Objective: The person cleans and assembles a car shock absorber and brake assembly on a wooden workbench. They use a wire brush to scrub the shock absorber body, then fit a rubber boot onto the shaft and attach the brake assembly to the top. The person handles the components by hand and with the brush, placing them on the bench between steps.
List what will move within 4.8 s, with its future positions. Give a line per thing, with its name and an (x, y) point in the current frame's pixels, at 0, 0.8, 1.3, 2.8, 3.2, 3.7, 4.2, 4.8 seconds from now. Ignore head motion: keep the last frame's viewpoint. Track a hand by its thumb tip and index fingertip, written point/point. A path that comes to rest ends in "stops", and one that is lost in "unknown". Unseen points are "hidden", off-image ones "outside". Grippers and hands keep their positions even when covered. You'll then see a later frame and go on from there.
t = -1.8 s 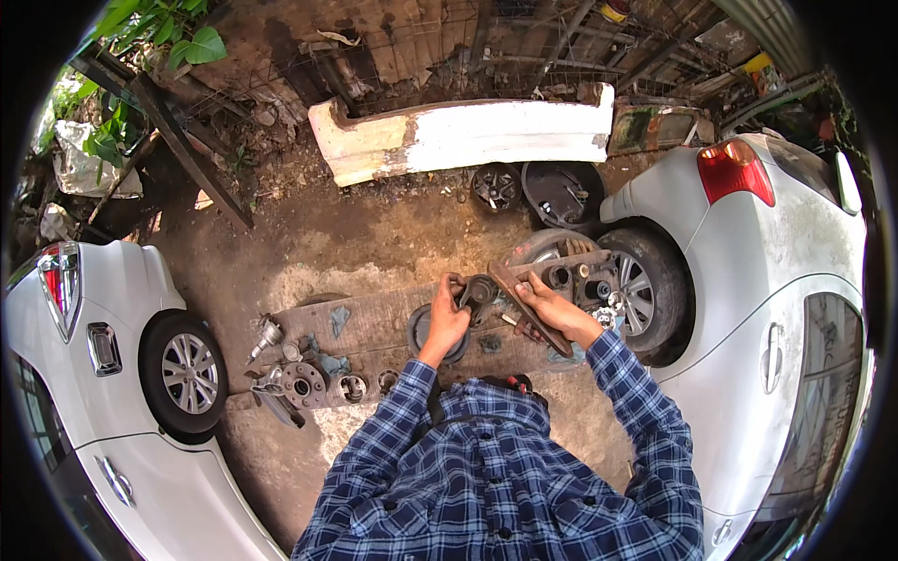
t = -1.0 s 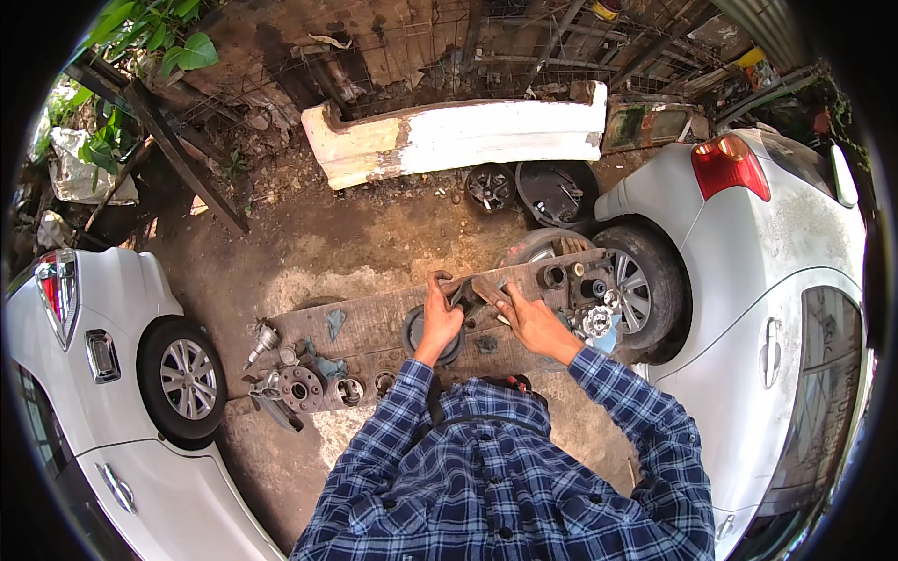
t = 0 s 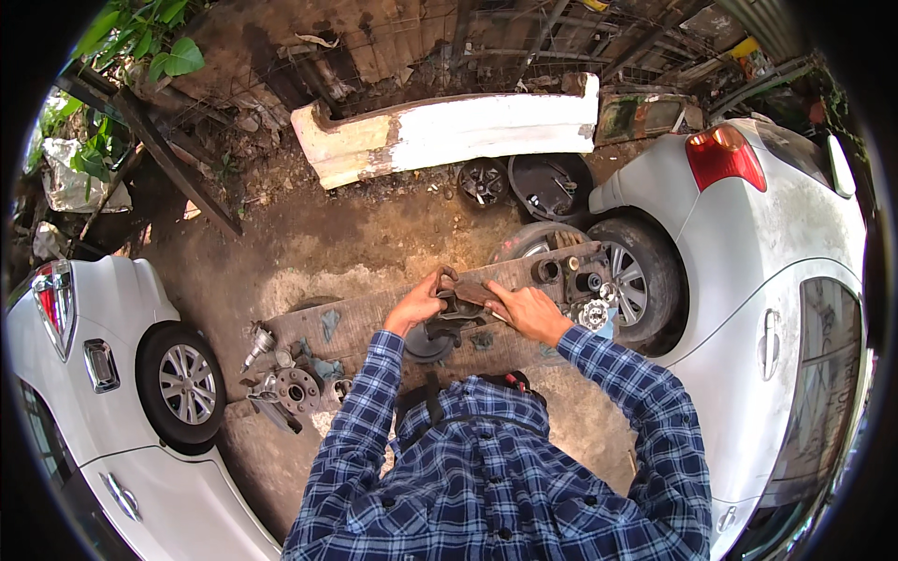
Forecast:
black shock absorber strut: (441, 320) (439, 315) (431, 319) (424, 330) (414, 331) (424, 321) (409, 312) (403, 320)
wooden-handled wire brush: (494, 302) (489, 308) (484, 303) (456, 315) (468, 293) (466, 286) (443, 297) (438, 301)
left hand: (445, 307)/(456, 278) (447, 313)/(448, 279) (435, 305)/(447, 273) (418, 320)/(436, 287) (401, 327)/(422, 284) (419, 309)/(410, 273) (422, 309)/(397, 278) (431, 319)/(383, 282)
right hand: (489, 309)/(488, 283) (484, 313)/(489, 287) (479, 310)/(480, 288) (456, 325)/(451, 300) (447, 303)/(462, 265) (448, 297)/(462, 262) (424, 312)/(433, 277) (427, 306)/(432, 278)

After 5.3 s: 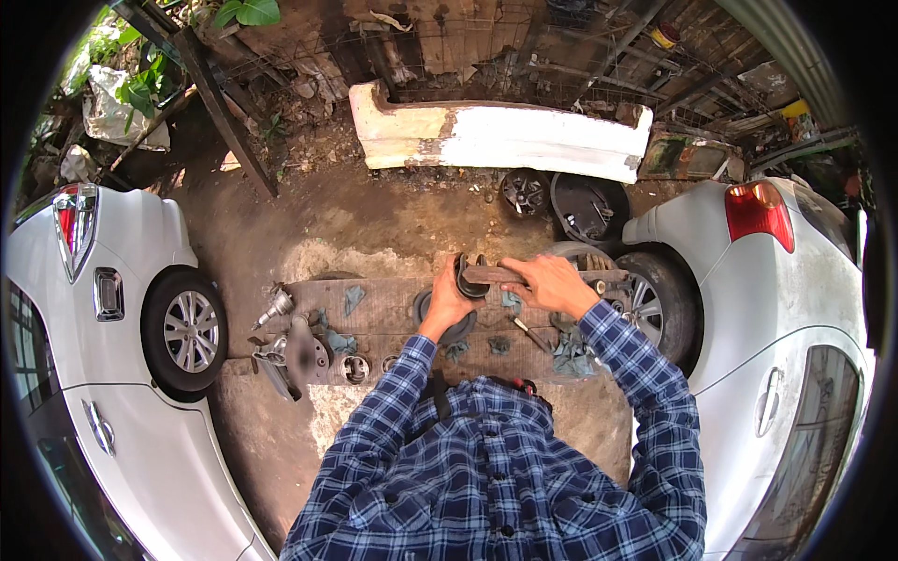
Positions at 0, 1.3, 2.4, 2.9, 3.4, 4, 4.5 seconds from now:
black shock absorber strut: (462, 292) (521, 308) (501, 298) (496, 301) (506, 303) (490, 300) (489, 311)
wooden-handled wire brush: (530, 276) (568, 318) (554, 312) (557, 334) (549, 310) (535, 306) (534, 314)
left hand: (484, 300)/(463, 255) (530, 330)/(535, 288) (513, 314)/(505, 277) (513, 312)/(499, 284) (524, 321)/(509, 285) (505, 321)/(487, 280) (504, 331)/(490, 287)
right hand: (507, 290)/(507, 264) (571, 315)/(570, 302) (554, 310)/(560, 300) (552, 318)/(552, 323) (541, 309)/(552, 300) (528, 295)/(539, 290) (529, 291)/(539, 290)

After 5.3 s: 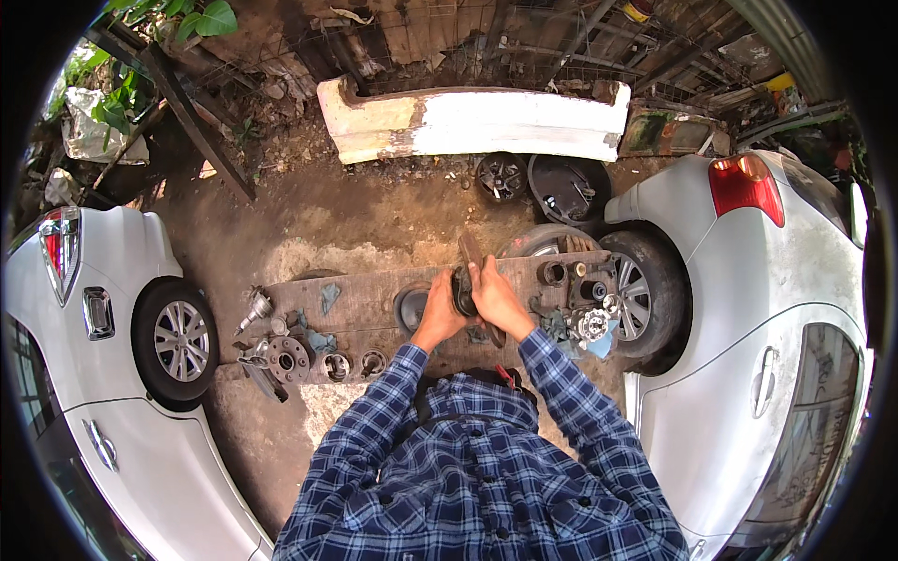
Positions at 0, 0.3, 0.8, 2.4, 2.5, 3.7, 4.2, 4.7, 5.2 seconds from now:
black shock absorber strut: (455, 297) (454, 298) (433, 297) (451, 283) (450, 283) (459, 265) (471, 261) (475, 267) (457, 266)
wooden-handled wire brush: (481, 288) (515, 281) (519, 307) hidden hidden hidden hidden (514, 308) (514, 308)
left hand: (481, 312)/(457, 272) (475, 317)/(451, 270) (450, 303)/(425, 265) (372, 286)/(384, 269) (368, 287)/(383, 270) (356, 286)/(372, 281) (359, 291)/(374, 285) (391, 266)/(408, 256) (463, 273)/(437, 245)
right hand: (475, 267)/(485, 267) (506, 256)/(509, 261) (502, 306)/(516, 294) (544, 254)/(542, 254) (543, 250)/(544, 253) (462, 248)/(469, 240) (480, 245)/(488, 236) (565, 259)/(579, 241) (497, 262)/(476, 256)

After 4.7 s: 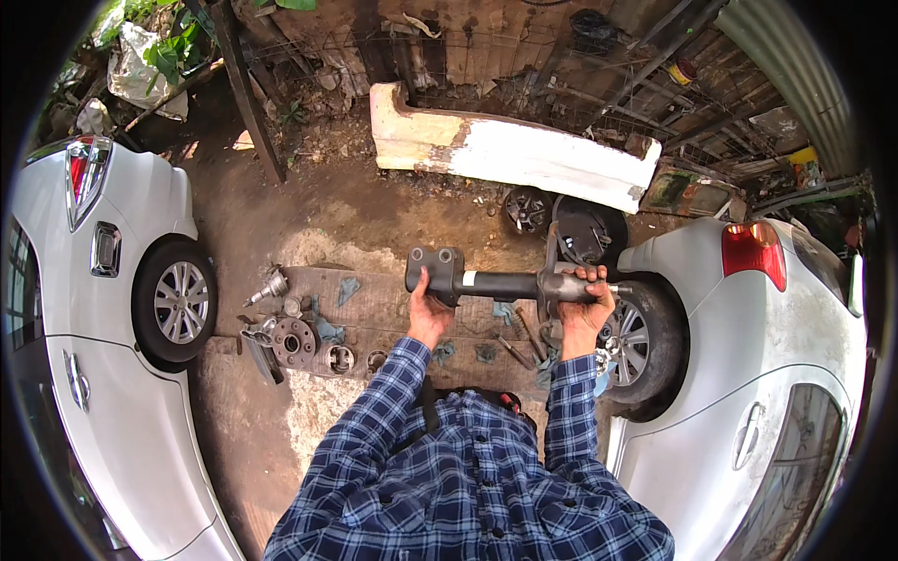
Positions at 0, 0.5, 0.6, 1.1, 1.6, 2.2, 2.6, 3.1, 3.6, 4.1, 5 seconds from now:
black shock absorber strut: (502, 285) (484, 281) (480, 287) (460, 291) (484, 299) (523, 296) (515, 298) (477, 291) (488, 295) (499, 306) (501, 305)
wooden-handled wire brush: (532, 332) (532, 332) (532, 332) (532, 332) (532, 332) (523, 332) (522, 332) (552, 291) (542, 300) (557, 300) (561, 319)
left hand: (422, 269)/(437, 265) (499, 284)/(480, 255) (502, 293)/(485, 264) (483, 301)/(471, 272) (497, 311)/(494, 287) (525, 310)/(526, 281) (517, 315)/(520, 284) (486, 301)/(473, 267) (497, 305)/(484, 266) (510, 319)/(504, 283) (509, 324)/(519, 294)
right hand: (587, 290)/(601, 276) (517, 287)/(498, 278) (504, 293)/(487, 286) (523, 268)/(504, 265) (556, 284)/(540, 279) (519, 333)/(527, 323) (521, 341)/(526, 323) (542, 296)/(553, 269) (536, 310)/(529, 278) (544, 317)/(535, 294) (553, 331)/(543, 308)

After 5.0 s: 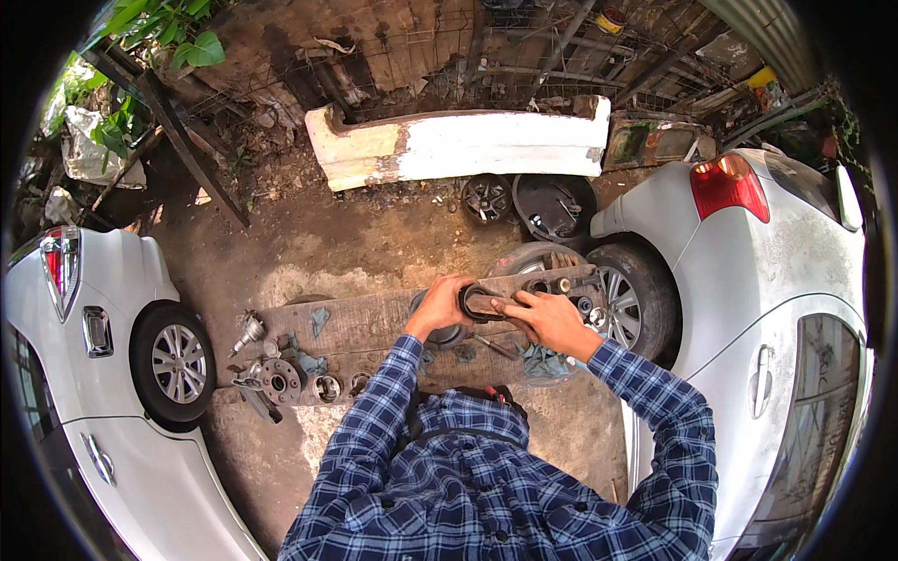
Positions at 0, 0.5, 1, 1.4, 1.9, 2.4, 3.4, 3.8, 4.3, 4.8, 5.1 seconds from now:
black shock absorber strut: (460, 306) (465, 293) (465, 303) (462, 303) (460, 307) (467, 324) (468, 303) (468, 298) (457, 298) (473, 298) (474, 297)
wooden-handled wire brush: (516, 310) (510, 301) (511, 318) (511, 325) (504, 307) (516, 335) (508, 317) (540, 297) (500, 296) (509, 300) (510, 305)
left hand: (473, 323)/(477, 291) (484, 300)/(473, 273) (480, 323)/(476, 291) (477, 315)/(472, 292) (478, 325)/(475, 291) (476, 350)/(493, 315) (484, 320)/(473, 288) (480, 313)/(473, 282) (474, 311)/(459, 282) (487, 313)/(479, 284) (487, 312)/(480, 283)
right hand: (513, 323)/(497, 302) (490, 298)/(499, 267) (491, 314)/(499, 281) (477, 288)/(494, 279) (479, 309)/(493, 284) (494, 344)/(505, 319) (496, 280)/(510, 284) (523, 268)/(543, 255) (485, 287)/(500, 268) (495, 289)/(510, 283) (495, 292)/(509, 285)

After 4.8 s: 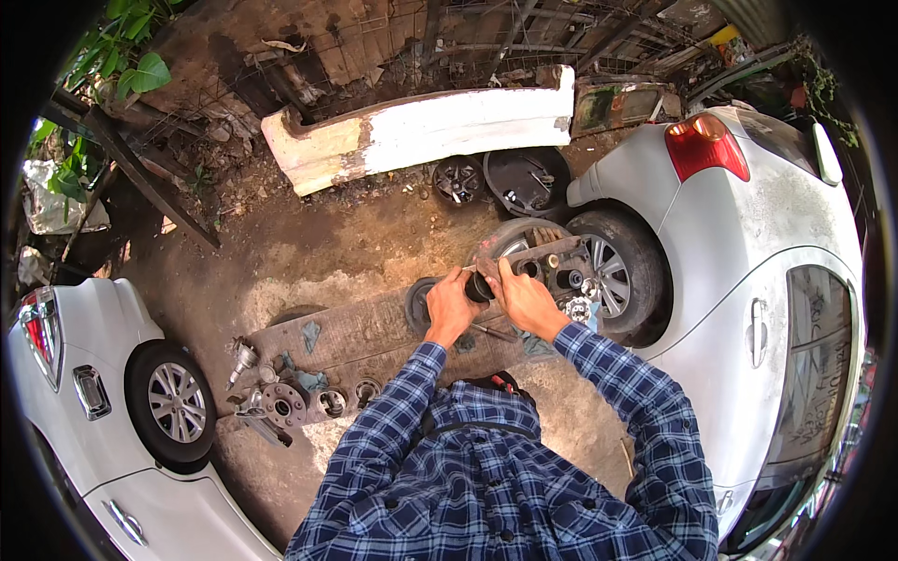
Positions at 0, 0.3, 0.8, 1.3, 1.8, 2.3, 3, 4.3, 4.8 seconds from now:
black shock absorber strut: (467, 290) (468, 289) (446, 288) (432, 277) (434, 278) (435, 273) (401, 309) (381, 326) (376, 328)
wooden-handled wire brush: (508, 290) (509, 295) (488, 296) (486, 276) (471, 258) (495, 254) (469, 286) hidden hidden
left hand: (484, 304)/(471, 276) (484, 303)/(472, 274) (466, 292)/(450, 271) (446, 283)/(430, 256) (451, 279)/(430, 259) (456, 279)/(439, 253) (411, 323)/(388, 291) (388, 331)/(358, 316) (382, 329)/(352, 323)
right hand: (492, 281)/(505, 272) (491, 284)/(503, 273) (466, 277)/(481, 269) (463, 257)/(476, 238) (438, 260)/(448, 237) (460, 268)/(468, 246) (450, 269)/(467, 252) (406, 312)/(393, 297) (395, 307)/(389, 299)

